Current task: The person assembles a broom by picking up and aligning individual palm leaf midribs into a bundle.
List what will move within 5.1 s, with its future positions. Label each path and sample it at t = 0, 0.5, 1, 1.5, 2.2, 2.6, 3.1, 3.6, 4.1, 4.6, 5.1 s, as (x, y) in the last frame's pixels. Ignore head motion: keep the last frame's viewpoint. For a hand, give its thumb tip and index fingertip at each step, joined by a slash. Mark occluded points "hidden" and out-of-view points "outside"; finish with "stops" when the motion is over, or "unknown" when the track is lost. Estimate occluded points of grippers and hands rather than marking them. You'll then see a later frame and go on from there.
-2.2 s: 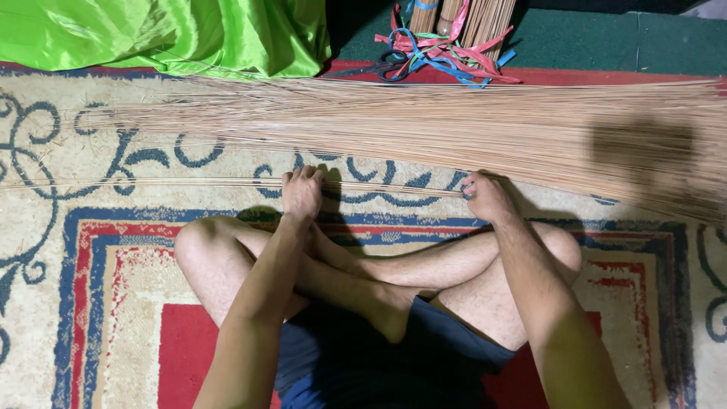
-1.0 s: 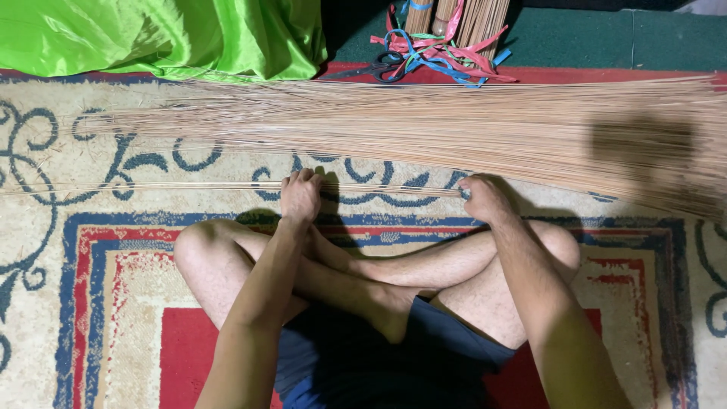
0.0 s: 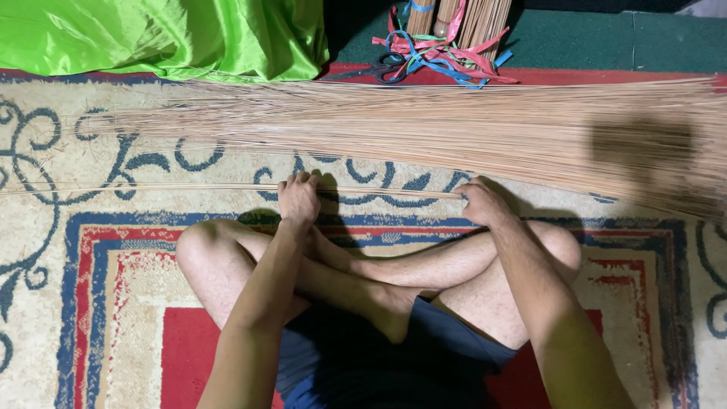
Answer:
single palm midrib: hidden hidden hidden hidden hidden hidden (375, 168) (362, 169) (334, 178) (291, 189) (258, 187)
left hand: (311, 192)/(316, 185) (317, 193)/(318, 188) (321, 197)/(319, 184) (344, 146)/(344, 139) (344, 132)/(343, 135) (345, 132)/(345, 127) (340, 170)/(341, 176) (321, 171)/(320, 174) (344, 182)/(343, 183) (385, 195)/(380, 197) (356, 191)/(353, 191)
right hand: (467, 208)/(456, 196) (455, 203)/(454, 189) (447, 203)/(450, 188) (396, 146)/(399, 137) (393, 153)/(397, 144) (399, 156)/(402, 145) (402, 172)/(401, 171) (429, 178)/(428, 175) (422, 188)/(422, 186) (395, 196)/(395, 193) (423, 200)/(420, 198)

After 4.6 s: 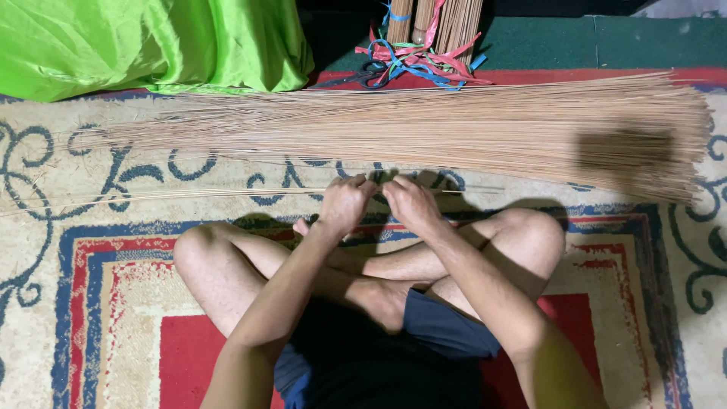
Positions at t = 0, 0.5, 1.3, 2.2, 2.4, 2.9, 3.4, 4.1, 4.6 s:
single palm midrib: (284, 190) (252, 189) (241, 189) hidden hidden hidden hidden hidden hidden
left hand: (375, 191)/(371, 194) (347, 189)/(344, 189) (348, 200)/(346, 196) (333, 196)/(329, 192) (334, 196)/(328, 190) (331, 198)/(326, 187) (329, 199)/(326, 187) (329, 199)/(326, 187) (331, 181)/(327, 175)
right hand: (385, 192)/(385, 190) (412, 195)/(409, 194) (445, 198)/(443, 199) (460, 187)/(455, 182) (457, 189)/(456, 182) (453, 191)/(456, 182) (454, 190)/(456, 181) (455, 188)/(454, 182) (417, 174)/(418, 168)

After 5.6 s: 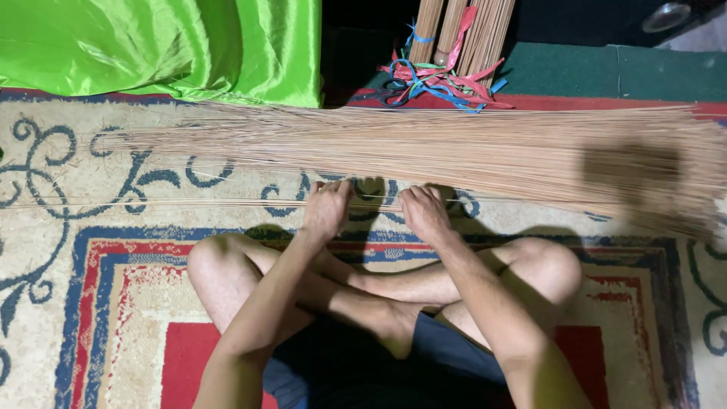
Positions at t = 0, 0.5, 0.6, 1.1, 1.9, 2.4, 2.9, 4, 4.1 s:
single palm midrib: (381, 197) (371, 198) (369, 202) (343, 207) (298, 204) (270, 203) (252, 203) (259, 187) (257, 190)
left hand: (351, 198)/(348, 195) (330, 201)/(328, 199) (356, 206)/(354, 205) (347, 211)/(344, 211) (367, 217)/(363, 215) (364, 215)/(362, 213) (384, 222)/(384, 220) (328, 194)/(329, 192) (325, 199)/(324, 199)
right hand: (402, 203)/(401, 199) (440, 204)/(436, 200) (424, 209)/(420, 204) (432, 217)/(431, 214) (420, 220)/(419, 218) (425, 217)/(422, 216) (435, 219)/(428, 216) (470, 207)/(465, 204) (470, 208)/(464, 203)

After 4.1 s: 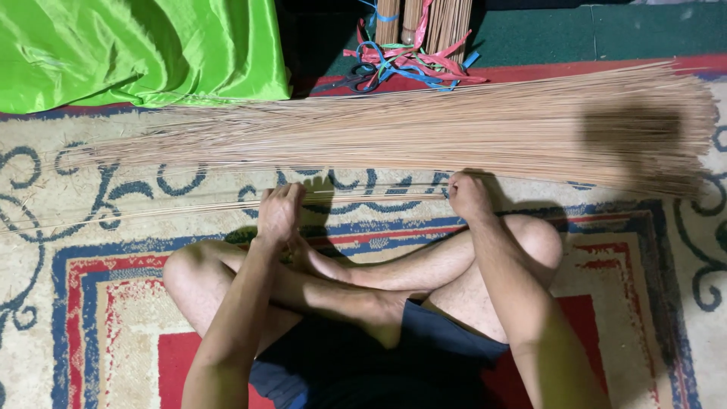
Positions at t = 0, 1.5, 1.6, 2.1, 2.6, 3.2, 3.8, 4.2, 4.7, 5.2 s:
single palm midrib: hidden hidden hidden hidden hidden hidden hidden hidden (380, 159) (377, 190)
left hand: (302, 195)/(301, 195) (305, 203)/(298, 199) (304, 203)/(298, 199) (304, 203)/(299, 199) (294, 204)/(293, 196) (316, 192)/(306, 191) (328, 160)/(330, 153) (327, 156)/(330, 154) (332, 170)/(337, 160) (346, 198)/(346, 200)
right hand: (451, 189)/(446, 184) (451, 191)/(449, 184) (449, 192)/(450, 184) (444, 193)/(446, 183) (434, 201)/(434, 188) (412, 189)/(416, 174) (374, 164)/(376, 152) (372, 165)/(374, 154) (377, 170)/(375, 157) (378, 194)/(378, 191)

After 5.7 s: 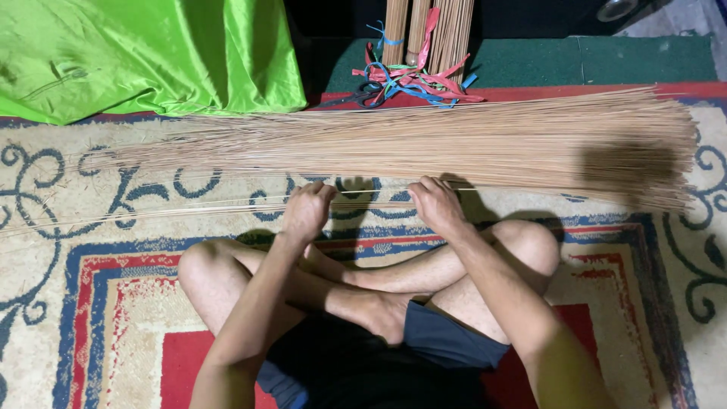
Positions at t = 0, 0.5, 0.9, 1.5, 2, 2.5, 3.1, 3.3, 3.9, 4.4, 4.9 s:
single palm midrib: (369, 191) (351, 199) (340, 201) (286, 202) (247, 222) (241, 205) hidden hidden hidden hidden hidden
left hand: (335, 196)/(333, 197) (345, 206)/(342, 207) (343, 204)/(340, 204) (314, 202)/(312, 201) (379, 212)/(374, 212) (333, 200)/(336, 194) (319, 214)/(312, 211) (317, 216)/(310, 211) (312, 216)/(305, 202) (313, 215)/(309, 204) (322, 205)/(316, 190)
right hand: (411, 194)/(410, 191) (403, 201)/(404, 199) (404, 201)/(406, 200) (424, 199)/(424, 195) (389, 212)/(389, 208) (451, 199)/(452, 194) (455, 202)/(453, 194) (452, 206)/(451, 199) (452, 206)/(452, 197) (439, 212)/(441, 198) (417, 193)/(417, 183)

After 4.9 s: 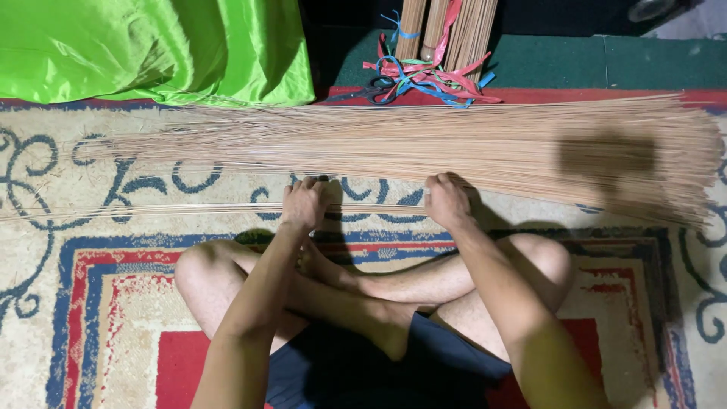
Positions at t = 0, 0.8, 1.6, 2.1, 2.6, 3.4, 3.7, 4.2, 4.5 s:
single palm midrib: hidden hidden (370, 194) (360, 198) (333, 195) (288, 202) (260, 209) (243, 203) hidden
left hand: (327, 205)/(321, 190) (340, 180)/(340, 176) (324, 201)/(326, 200) (375, 205)/(375, 205) (323, 198)/(322, 197) (327, 204)/(327, 203) (382, 215)/(382, 213) (351, 205)/(350, 203) (330, 210)/(326, 208)
right hand: (427, 198)/(427, 187) (378, 187)/(380, 178) (424, 199)/(423, 197) (386, 204)/(384, 202) (432, 199)/(431, 197) (427, 207)/(428, 204) (391, 215)/(391, 212) (441, 209)/(436, 207) (464, 210)/(461, 208)

